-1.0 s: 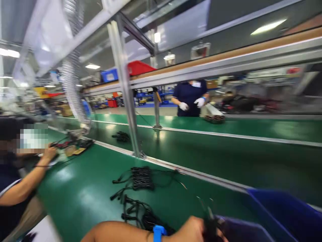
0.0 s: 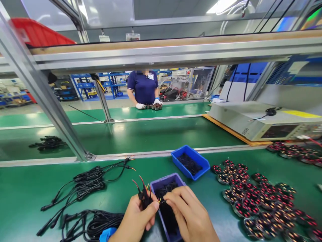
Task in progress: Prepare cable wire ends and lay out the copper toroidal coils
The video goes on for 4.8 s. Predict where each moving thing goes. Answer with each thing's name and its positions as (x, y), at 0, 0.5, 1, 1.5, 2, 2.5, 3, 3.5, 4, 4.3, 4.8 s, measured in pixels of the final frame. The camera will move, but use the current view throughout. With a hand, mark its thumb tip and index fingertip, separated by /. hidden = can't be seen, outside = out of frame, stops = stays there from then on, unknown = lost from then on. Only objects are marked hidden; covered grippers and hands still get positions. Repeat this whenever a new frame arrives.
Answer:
left hand: (159, 196)/(156, 204) (159, 196)/(155, 202) (159, 196)/(156, 203) (162, 207)/(156, 217) (159, 198)/(156, 209) (163, 203)/(159, 216) (162, 203)/(159, 214) (161, 201)/(158, 213) (162, 204)/(157, 216) (162, 205)/(157, 216) (160, 202)/(157, 207)
right hand: (174, 198)/(165, 201) (173, 198)/(164, 201) (168, 201)/(157, 194) (161, 203)/(161, 214) (165, 192)/(160, 187) (164, 196)/(161, 195) (163, 198)/(159, 197) (168, 193)/(164, 198) (166, 199)/(161, 202) (165, 199)/(162, 204) (166, 204)/(156, 200)

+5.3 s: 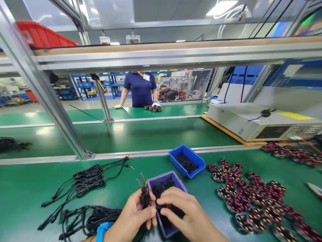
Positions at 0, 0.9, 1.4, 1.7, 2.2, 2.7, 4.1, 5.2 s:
left hand: (159, 206)/(155, 201) (162, 192)/(159, 196) (162, 194)/(156, 201) (162, 196)/(157, 202) (163, 196)/(158, 204) (162, 193)/(155, 204) (164, 199)/(158, 207) (161, 204)/(156, 204)
right hand: (162, 208)/(155, 207) (163, 198)/(162, 203) (171, 188)/(167, 196) (170, 189)/(167, 199) (166, 191)/(164, 201) (170, 187)/(167, 197) (169, 195)/(164, 194) (163, 206)/(159, 207)

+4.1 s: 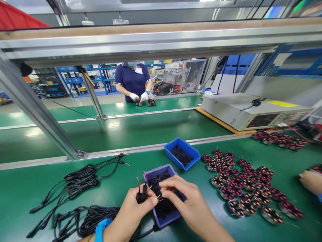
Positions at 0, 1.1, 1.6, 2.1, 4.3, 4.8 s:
left hand: (160, 194)/(154, 201) (156, 199)/(152, 199) (152, 188)/(154, 191) (155, 190)/(151, 196) unknown
right hand: (165, 189)/(159, 189) (159, 200)/(154, 203) (162, 192)/(158, 190) (164, 186)/(159, 193) unknown

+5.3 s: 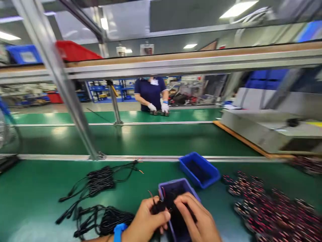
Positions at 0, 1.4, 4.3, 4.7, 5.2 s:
bunch of black cables with red and yellow wire ends: (159, 207) (162, 210) (162, 200) (162, 203) (162, 206)
left hand: (173, 210)/(168, 212) (176, 215)/(170, 218) (174, 197)/(170, 203) (177, 203)/(171, 209) (176, 207)/(173, 213)
right hand: (184, 202)/(178, 210) (182, 202)/(173, 196) unknown

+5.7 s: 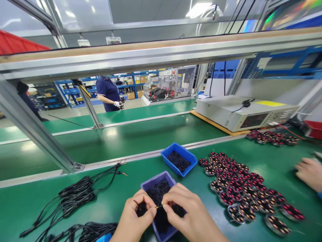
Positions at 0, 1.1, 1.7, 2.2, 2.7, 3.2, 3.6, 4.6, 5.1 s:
left hand: (155, 206)/(154, 212) (155, 203)/(153, 211) (154, 195)/(151, 204) (154, 196)/(151, 205) (156, 201)/(153, 209) (155, 199)/(154, 207) (156, 205)/(154, 203) (154, 201)/(150, 198) (152, 201)/(149, 209)
right hand: (168, 202)/(166, 212) (160, 198)/(160, 207) (159, 205)/(160, 205) (159, 199)/(159, 207) (159, 191)/(156, 193) (160, 196)/(152, 195) (166, 206)/(161, 211) (166, 197)/(160, 201) (154, 202)/(153, 205)

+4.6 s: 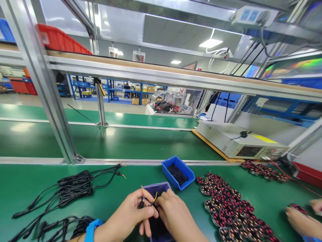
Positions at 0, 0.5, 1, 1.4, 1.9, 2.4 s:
bunch of black cables with red and yellow wire ends: (144, 204) (138, 205) stops
left hand: (156, 204)/(150, 202) (152, 205)/(145, 213) unknown
right hand: (161, 205)/(155, 208) (152, 207)/(151, 210) (153, 206)/(151, 209) (163, 201)/(156, 206) stops

